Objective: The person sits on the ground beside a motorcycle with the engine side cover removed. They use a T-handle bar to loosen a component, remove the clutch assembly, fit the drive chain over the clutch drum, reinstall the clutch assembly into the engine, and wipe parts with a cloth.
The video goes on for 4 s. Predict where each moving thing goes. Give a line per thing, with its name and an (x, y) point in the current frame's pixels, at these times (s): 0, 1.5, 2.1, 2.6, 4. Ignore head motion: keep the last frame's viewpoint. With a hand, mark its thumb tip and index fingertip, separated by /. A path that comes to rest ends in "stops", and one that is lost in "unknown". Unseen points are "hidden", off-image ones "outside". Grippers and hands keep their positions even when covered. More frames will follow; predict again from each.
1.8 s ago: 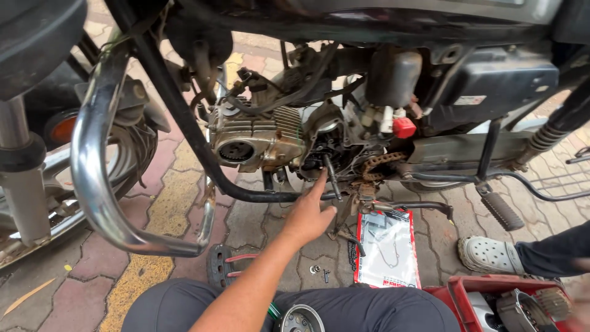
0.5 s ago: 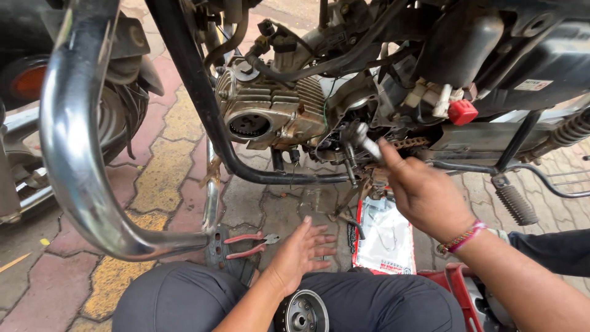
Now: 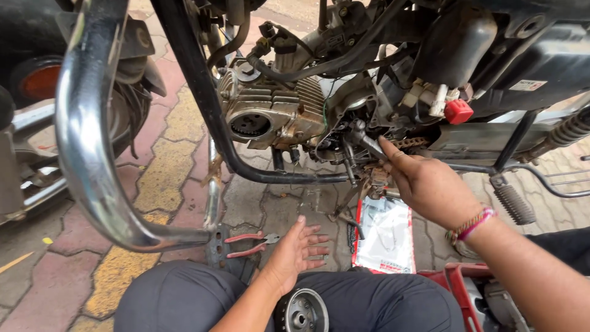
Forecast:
steel socket wrench bar: (372, 146) outside outside (422, 321) (422, 321)
round metal clutch drum: (304, 313) (304, 313) (311, 308) (311, 314) (385, 198)
left hand: (301, 216)/(322, 228) (355, 150)/(358, 162) (320, 287)/(299, 272) (310, 300)/(294, 296) (366, 212)/(363, 165)
right hand: (390, 174)/(382, 141) outside outside/(440, 329) (333, 322)/(323, 325) (417, 194)/(384, 186)

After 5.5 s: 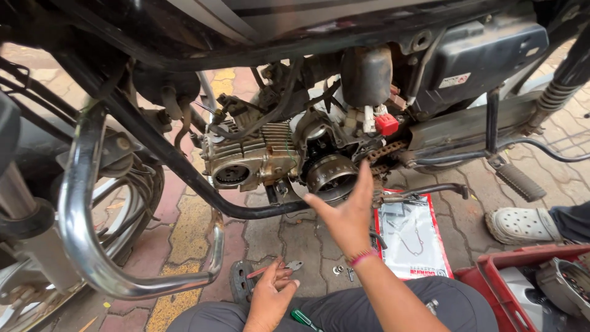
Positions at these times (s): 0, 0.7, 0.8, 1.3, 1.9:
left hand: (297, 281)/(279, 259) (299, 284)/(281, 260) (299, 285)/(280, 261) (333, 193)/(302, 172) (330, 191)/(306, 172)
right hand: (310, 194)/(368, 163) (305, 188)/(349, 156) (304, 188)/(348, 156) (328, 185)/(344, 156) (336, 187)/(341, 164)

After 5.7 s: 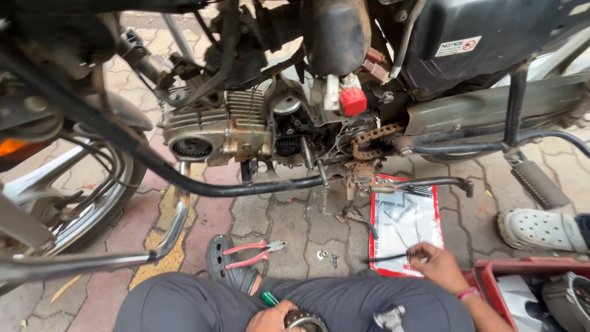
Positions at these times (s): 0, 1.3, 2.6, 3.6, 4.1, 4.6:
round metal clutch drum: (304, 322) outside outside outside outside outside
small black chain loop: (388, 258) (261, 302) (249, 295) (253, 305) (276, 314) outside
left hand: (300, 331)/(294, 311) outside/(241, 290) outside/(224, 298) outside/(225, 299) (242, 317)/(267, 305) outside/(259, 316)
right hand: (409, 259)/(410, 253) (264, 295)/(266, 273) (245, 304)/(254, 289) outside/(257, 304) outside outside

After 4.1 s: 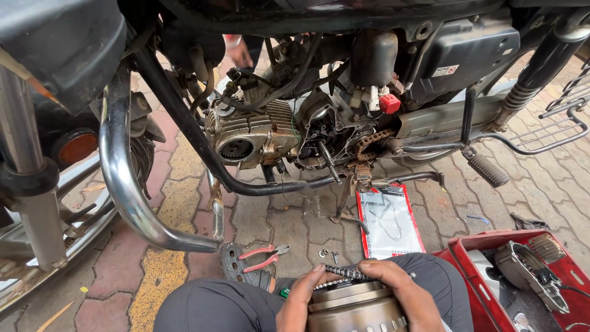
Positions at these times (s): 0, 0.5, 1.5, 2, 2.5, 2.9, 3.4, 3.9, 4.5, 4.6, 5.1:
round metal clutch drum: (355, 311) (365, 314) (376, 307) (384, 302) (367, 289) (356, 289) (341, 303) (341, 303) (340, 294) (343, 292) (349, 239)
small black chain loop: (343, 272) (352, 291) (348, 282) (342, 287) (346, 263) (338, 259) (335, 270) (337, 273) (347, 285) (348, 284) (338, 218)
left hand: (316, 279)/(328, 272) (341, 304)/(335, 272) (326, 318)/(324, 305) (309, 317)/(310, 309) (354, 278)/(348, 265) (345, 264)/(337, 259) (351, 275)/(341, 272) (350, 279)/(343, 284) (363, 325)/(350, 299) (362, 325)/(349, 296) (350, 225)/(343, 216)
right hand: (374, 314)/(370, 270) (382, 315)/(379, 282) (391, 326)/(389, 269) (397, 312)/(394, 263) (376, 290)/(357, 270) (377, 279)/(346, 268) (363, 274)/(330, 278) (362, 275)/(326, 283) (356, 296)/(333, 296) (357, 298)/(337, 291) (343, 253)/(362, 222)

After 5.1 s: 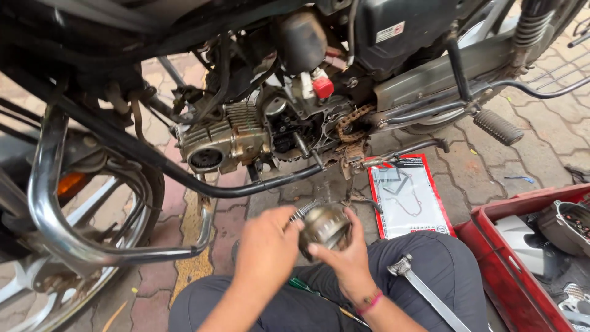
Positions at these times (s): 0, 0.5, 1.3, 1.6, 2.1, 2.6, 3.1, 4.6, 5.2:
round metal clutch drum: (325, 231) (317, 173) (310, 166) (309, 162) (307, 160) (302, 151) (306, 148) stops
small black chain loop: (301, 213) (293, 144) (294, 135) (295, 133) (292, 130) (285, 121) (291, 121) hidden hidden
left hand: (300, 222)/(297, 213) (291, 147)/(288, 138) (288, 135)/(285, 126) (286, 133)/(284, 126) (284, 130)/(281, 123) (276, 122)/(274, 116) (279, 122)/(279, 121) (275, 118)/(274, 113) (277, 115)/(275, 110)
right hand: (313, 249)/(344, 210) (291, 192)/(343, 158) (286, 186)/(333, 149) (285, 182)/(332, 145) (284, 179)/(330, 142) (281, 169)/(324, 132) (281, 164)/(326, 130) stops

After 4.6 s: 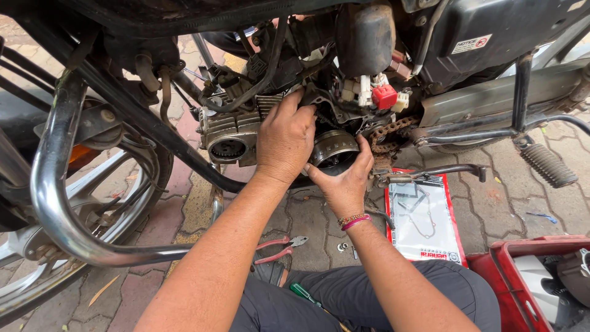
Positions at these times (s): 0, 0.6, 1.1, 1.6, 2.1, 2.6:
round metal clutch drum: (334, 152) (334, 151) (331, 153) (326, 157) (323, 159) (319, 161)
left hand: (311, 117)/(311, 112) (314, 115)/(314, 109) (314, 112)/(295, 91) (310, 112)/(296, 95) (309, 107)/(293, 84) (313, 110)/(293, 91)
right hand: (306, 168)/(362, 135) (308, 168)/(364, 135) (303, 171)/(361, 136) (319, 168)/(362, 136) (345, 114)/(315, 104) (330, 132)/(339, 109)

